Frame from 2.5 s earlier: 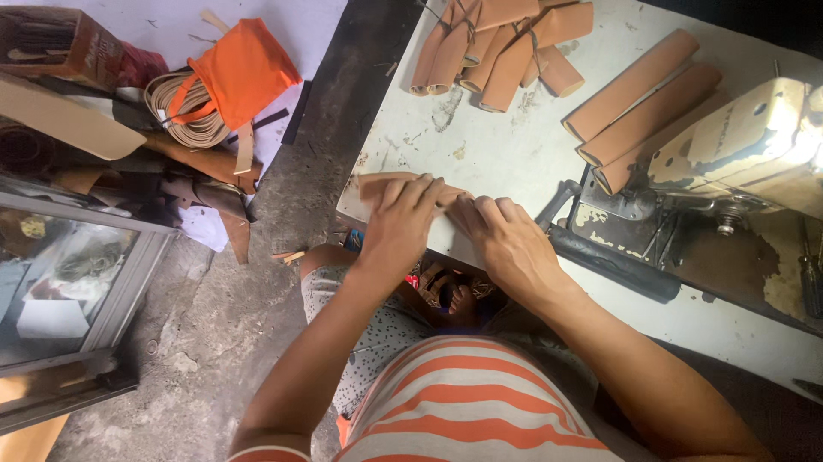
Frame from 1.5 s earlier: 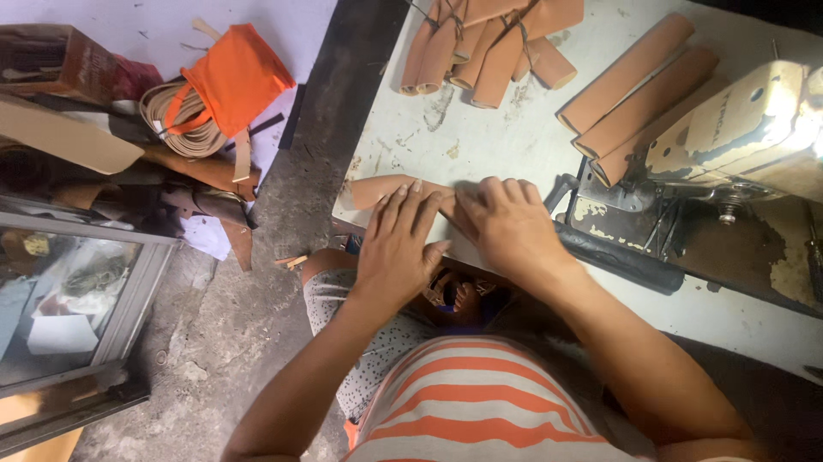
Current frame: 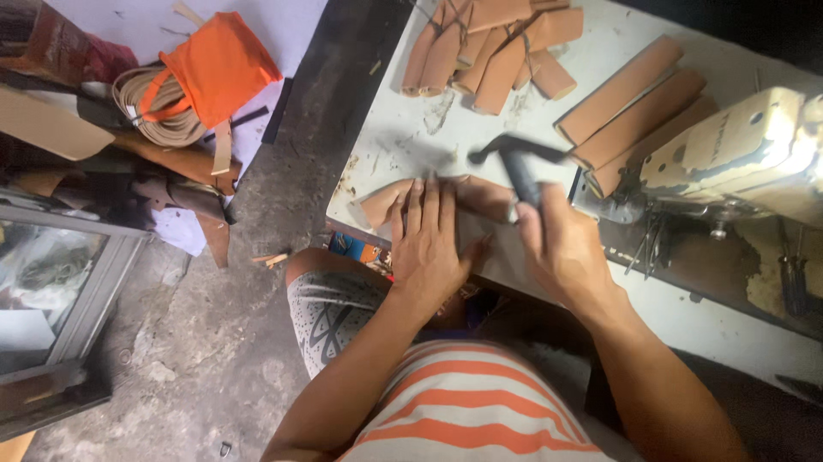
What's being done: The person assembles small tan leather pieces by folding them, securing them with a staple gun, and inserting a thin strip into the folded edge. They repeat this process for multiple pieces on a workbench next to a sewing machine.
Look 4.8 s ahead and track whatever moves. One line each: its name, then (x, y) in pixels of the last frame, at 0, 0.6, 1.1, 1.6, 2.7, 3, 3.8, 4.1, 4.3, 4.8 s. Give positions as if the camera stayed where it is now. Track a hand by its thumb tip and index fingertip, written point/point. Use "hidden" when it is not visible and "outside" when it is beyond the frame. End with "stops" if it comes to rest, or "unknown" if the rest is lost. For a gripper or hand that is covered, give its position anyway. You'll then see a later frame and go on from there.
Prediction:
folded tan leather piece: (444, 190) (441, 190) (437, 193) (430, 188) (437, 199) (437, 199) (439, 207) (441, 209) (442, 210) (434, 213)
black-handled hammer: (523, 184) (500, 200) (492, 202) (486, 212) (512, 200) (495, 194) (490, 223) (493, 233) (513, 238) (527, 225)
left hand: (480, 244)/(449, 185) (456, 248)/(430, 183) (457, 245)/(432, 191) (459, 249)/(407, 167) (458, 238)/(443, 205) (454, 235)/(427, 207) (452, 234)/(425, 188) (462, 252)/(439, 201) (456, 260)/(437, 199) (466, 270)/(443, 198)
right hand: (514, 219)/(531, 215) (498, 223)/(516, 222) (490, 224)/(511, 221) (496, 224)/(517, 229) (500, 228)/(517, 207) (488, 224)/(507, 212) (495, 239)/(514, 236) (493, 260)/(511, 247) (505, 257)/(525, 250) (525, 255)/(549, 246)

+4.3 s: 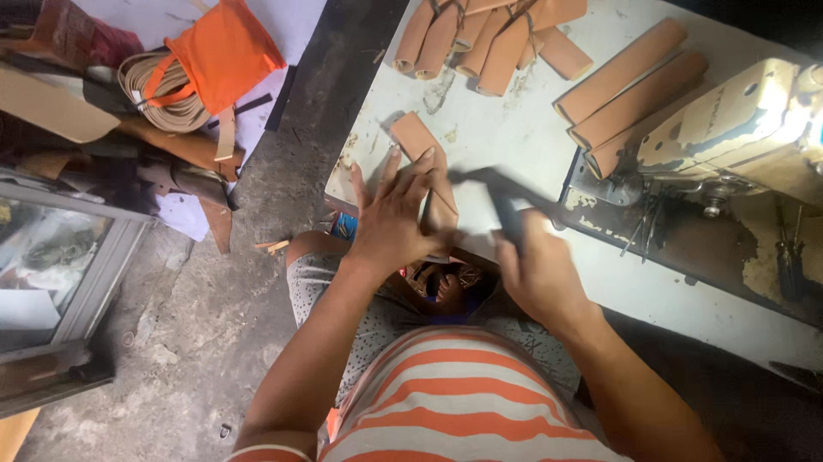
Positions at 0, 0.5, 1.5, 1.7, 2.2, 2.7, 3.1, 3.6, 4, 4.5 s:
folded tan leather piece: (440, 187) (431, 190) (448, 231) (460, 233) (467, 237) (460, 245) (467, 248) (494, 264) (486, 275) (433, 237)
black-handled hammer: (509, 216) (523, 202) (542, 195) stops
left hand: (453, 237)/(434, 176) (462, 245)/(440, 175) (437, 237)/(441, 240) (452, 252)/(455, 248) (463, 258)/(463, 239) (459, 246)/(467, 248) (460, 250)/(469, 248) (497, 277)/(496, 268) (476, 280)/(474, 285) (424, 246)/(425, 249)
right hand: (500, 234)/(520, 227) (520, 232)/(544, 224) (483, 230)/(474, 230) (493, 232)/(489, 236) (506, 248)/(499, 263) (514, 239)/(506, 227) (502, 252)/(498, 241) (510, 277)/(505, 280) (624, 286)/(608, 276) (716, 221)/(716, 214)

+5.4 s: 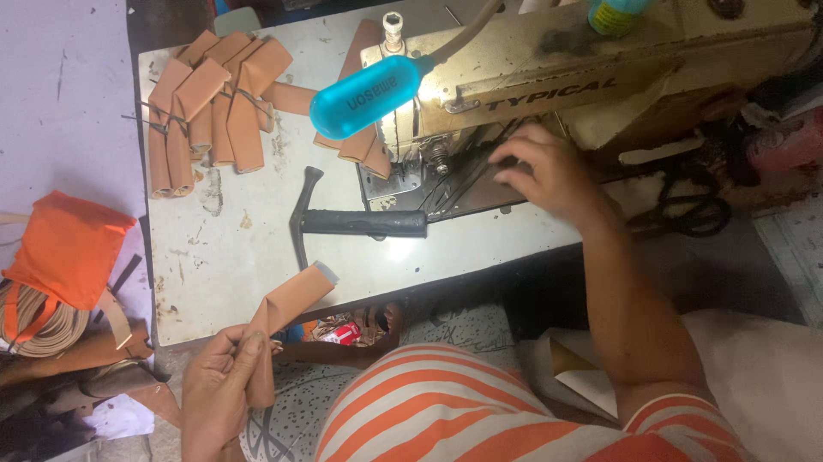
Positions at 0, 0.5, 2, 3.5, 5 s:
folded tan leather piece: (267, 321) (263, 326) (253, 295) (226, 296) (219, 294)
thin dark tie strip: hidden hidden (218, 309) (240, 311) (207, 282)
left hand: (256, 337)/(266, 333) (253, 342)/(263, 337) (235, 308)/(261, 314) (201, 300)/(226, 304) (205, 299)/(207, 299)
right hand: (500, 173)/(496, 162) (469, 205)/(476, 205) (253, 318)/(270, 320) (286, 329)/(289, 324) (242, 285)/(240, 282)

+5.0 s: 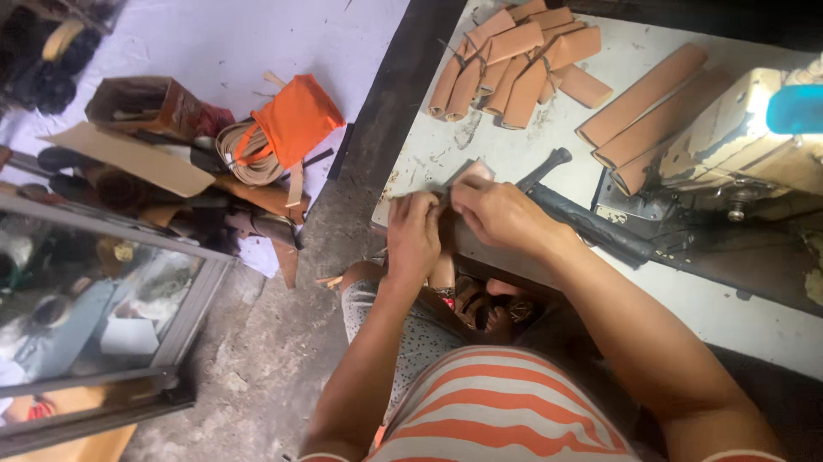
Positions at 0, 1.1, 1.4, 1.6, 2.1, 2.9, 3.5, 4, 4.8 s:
left hand: (434, 206)/(435, 207) (433, 213)/(432, 211) (428, 209)/(428, 214) (430, 206)/(427, 219) (428, 208)/(427, 204) (435, 191)/(443, 182) (444, 193)/(434, 199) (442, 210)/(444, 209) (431, 212)/(435, 204)
right hand: (464, 213)/(465, 210) (453, 218)/(456, 214) (455, 202)/(455, 195) (449, 199)/(452, 198) (453, 202)/(449, 200) (453, 233)/(452, 229) (450, 233)/(445, 227) (453, 212)/(450, 210) (452, 211)/(448, 208)

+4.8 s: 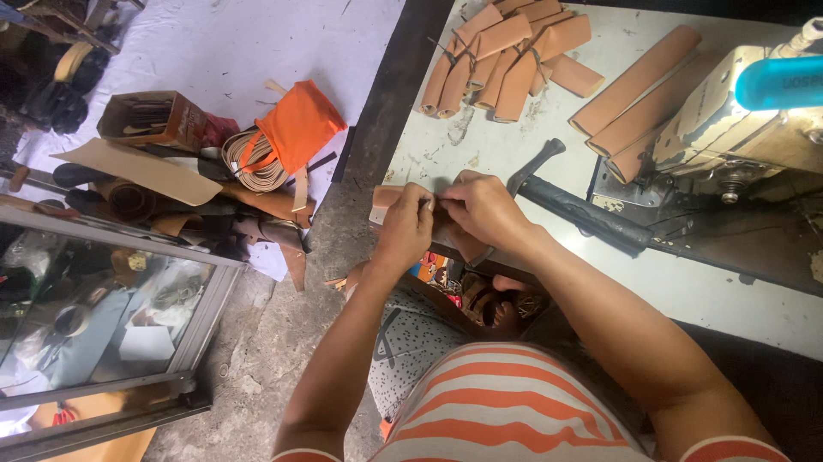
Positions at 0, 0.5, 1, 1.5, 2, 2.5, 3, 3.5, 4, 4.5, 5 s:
left hand: (428, 207)/(430, 200) (426, 209)/(429, 198) (423, 208)/(428, 199) (422, 210)/(424, 201) (427, 209)/(431, 201) (426, 209)/(423, 207) (429, 208)/(432, 209) (426, 210)/(430, 213) (423, 212)/(416, 201) (416, 215)/(419, 213) (431, 223)/(432, 230)
right hand: (448, 206)/(444, 203) (444, 211)/(452, 210) (448, 208)/(447, 207) (442, 213)/(450, 209) (445, 213)/(446, 203) (447, 208)/(442, 201) (441, 211)/(451, 209) (456, 206)/(463, 202) (445, 224)/(463, 203) (462, 220)/(455, 200) (461, 224)/(465, 223)

